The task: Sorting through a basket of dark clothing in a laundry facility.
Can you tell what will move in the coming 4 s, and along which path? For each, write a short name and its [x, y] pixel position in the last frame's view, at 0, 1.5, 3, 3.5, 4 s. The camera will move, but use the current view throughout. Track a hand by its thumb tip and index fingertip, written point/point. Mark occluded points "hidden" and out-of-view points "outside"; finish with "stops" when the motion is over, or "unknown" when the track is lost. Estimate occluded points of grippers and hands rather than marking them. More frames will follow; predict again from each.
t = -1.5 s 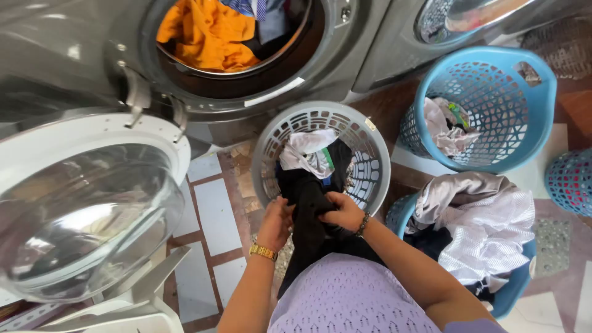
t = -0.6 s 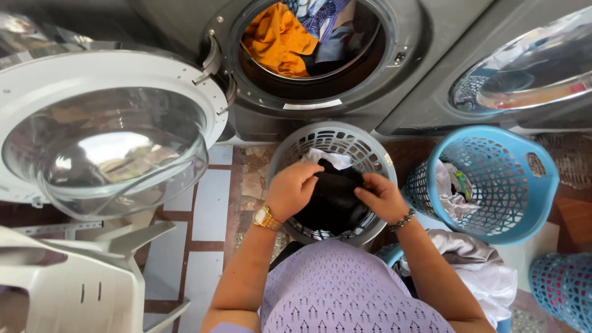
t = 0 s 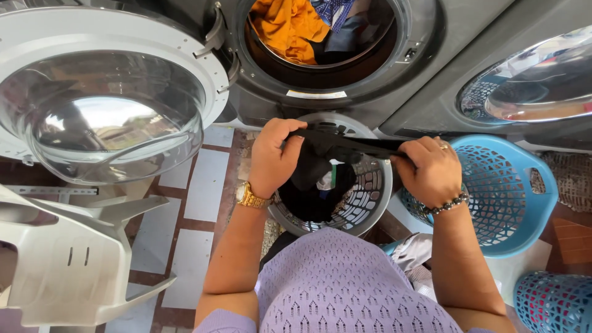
black T-shirt with printed graphic: [331, 155] [350, 162] [364, 106] [367, 110] [361, 113]
left hand: [301, 134]/[305, 127] [342, 140]/[341, 137] [267, 52]/[273, 49] [276, 58]/[282, 56] [291, 64]/[298, 62]
right hand: [395, 158]/[402, 149] [373, 185]/[371, 167] [476, 100]/[482, 92] [471, 110]/[482, 95] [457, 121]/[471, 101]

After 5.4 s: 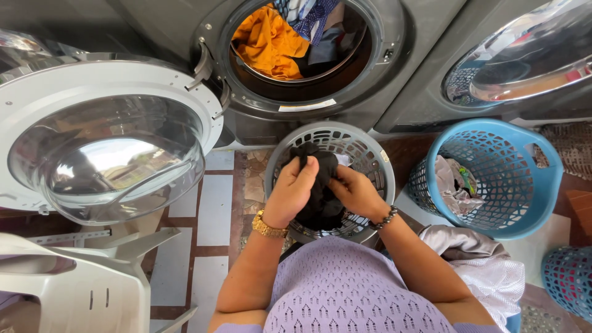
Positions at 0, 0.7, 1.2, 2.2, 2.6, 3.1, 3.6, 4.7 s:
black T-shirt with printed graphic: [321, 183] [347, 186] [315, 187] [360, 186] [359, 179] [346, 170] [322, 172] [367, 165]
left hand: [313, 158]/[320, 174] [342, 194]/[332, 196] [271, 165]/[269, 149] [284, 176]/[282, 166] [346, 193]/[335, 194] [285, 159]/[295, 148] [325, 186]/[335, 170] [280, 176]/[272, 179]
right hand: [330, 182]/[328, 178] [355, 165]/[344, 162] [355, 188]/[349, 166] [444, 162]/[434, 150] [403, 169]/[387, 162] [416, 162]/[435, 151] [339, 179]/[335, 183] [501, 132]/[495, 131]

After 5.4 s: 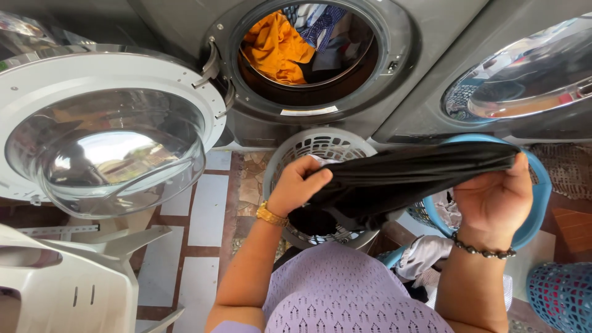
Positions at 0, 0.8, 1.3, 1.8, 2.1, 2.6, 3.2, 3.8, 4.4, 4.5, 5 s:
black T-shirt with printed graphic: [388, 178] [355, 169] [351, 172] [338, 182] [360, 170] [343, 163] [321, 170] [338, 184] [368, 179] [373, 179] [359, 181]
left hand: [330, 176]/[325, 175] [276, 170]/[277, 158] [289, 177]/[296, 164] [329, 206]/[343, 196] [330, 196]/[339, 201] [232, 151]/[240, 153] [317, 167]/[311, 162] [306, 182]/[314, 169] [352, 208]/[352, 169] [350, 202]/[356, 179] [347, 203]/[353, 201]
right hand: [526, 157]/[506, 158] [451, 143]/[446, 136] [429, 152]/[434, 164] [349, 200]/[340, 180] [368, 191]/[366, 166] [456, 141]/[462, 128] [354, 193]/[346, 185] [391, 184]/[358, 157] [429, 195]/[383, 142] [426, 195]/[397, 140] [413, 204]/[367, 151]

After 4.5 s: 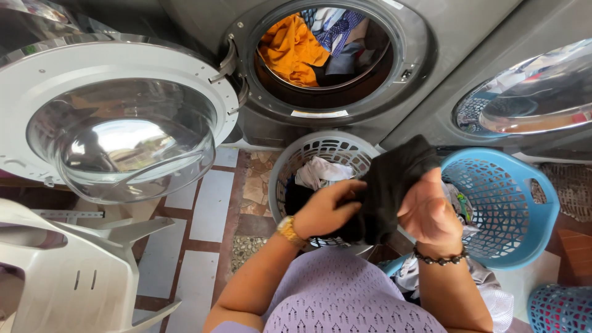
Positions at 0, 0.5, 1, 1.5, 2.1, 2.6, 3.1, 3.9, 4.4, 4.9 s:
black T-shirt with printed graphic: [384, 188] [370, 188] [375, 201] [373, 204] [341, 158] [312, 170] [340, 193] [358, 185] [335, 193] [365, 156]
left hand: [357, 209]/[366, 187] [355, 209]/[362, 208] [349, 186]/[360, 188] [350, 192]/[353, 180] [214, 118]/[210, 117] [254, 131]/[246, 125] [337, 163]/[338, 181] [334, 184]/[348, 198] [308, 167]/[319, 172] [350, 170]/[372, 151]
right hand: [438, 207]/[411, 150] [424, 215]/[380, 159] [446, 230]/[399, 162] [475, 274]/[412, 231] [431, 184]/[443, 165] [394, 196]/[395, 191] [370, 190]/[379, 188] [398, 159]/[398, 169] [368, 209]/[373, 219] [366, 193]/[380, 155]

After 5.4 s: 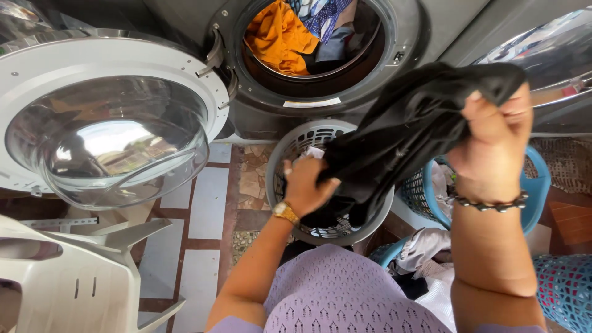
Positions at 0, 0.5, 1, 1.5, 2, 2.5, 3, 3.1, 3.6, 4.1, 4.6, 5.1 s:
black T-shirt with printed graphic: [402, 130] [361, 119] [352, 108] [314, 162] [325, 165] [313, 211] [312, 203] [315, 204] [316, 191] [301, 176] [320, 188] [354, 149]
left hand: [337, 180]/[327, 170] [209, 97]/[215, 92] [189, 92]/[194, 86] [279, 212]/[278, 211] [234, 181]/[236, 167] [285, 255]/[281, 256] [329, 233]/[321, 228] [329, 229]/[318, 219] [313, 204]/[310, 181] [279, 164]/[282, 162] [293, 173]/[295, 158] [340, 197]/[326, 162]
right hand: [472, 98]/[486, 93] outside/[569, 35] outside/[580, 14] [384, 181]/[390, 168] [424, 122]/[427, 127] [365, 223]/[370, 218] [335, 232]/[325, 213] [337, 224]/[329, 211] [328, 209]/[324, 187] [333, 221]/[337, 187] [335, 221]/[353, 153] [361, 171]/[357, 162]

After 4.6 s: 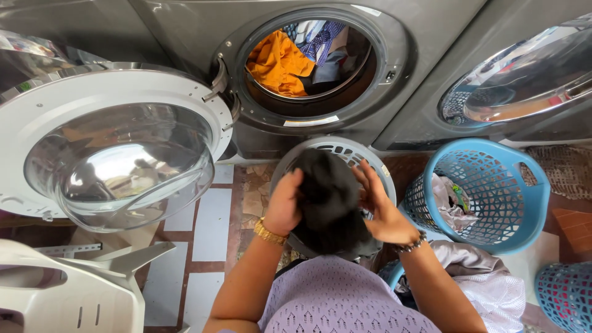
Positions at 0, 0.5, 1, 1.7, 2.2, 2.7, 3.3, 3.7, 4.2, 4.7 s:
black T-shirt with printed graphic: [330, 199] [360, 160] [357, 152] [337, 165] [349, 207] [302, 208] [329, 219] [323, 199] [334, 196] [332, 208]
left hand: [304, 186]/[305, 172] [351, 206]/[335, 173] [265, 150]/[260, 145] [184, 163]/[189, 158] [364, 234]/[352, 197] [286, 191]/[284, 192] [309, 216]/[318, 221] [278, 187]/[282, 184] [281, 184]/[283, 184] [318, 203]/[304, 201]
right hand: [347, 230]/[359, 164] [368, 180]/[363, 173] [452, 138]/[460, 143] [477, 158]/[477, 156] [351, 225]/[348, 215] [332, 247]/[339, 209] [344, 231]/[333, 221] [373, 214]/[372, 215] [391, 215]/[395, 213] [353, 236]/[346, 223]

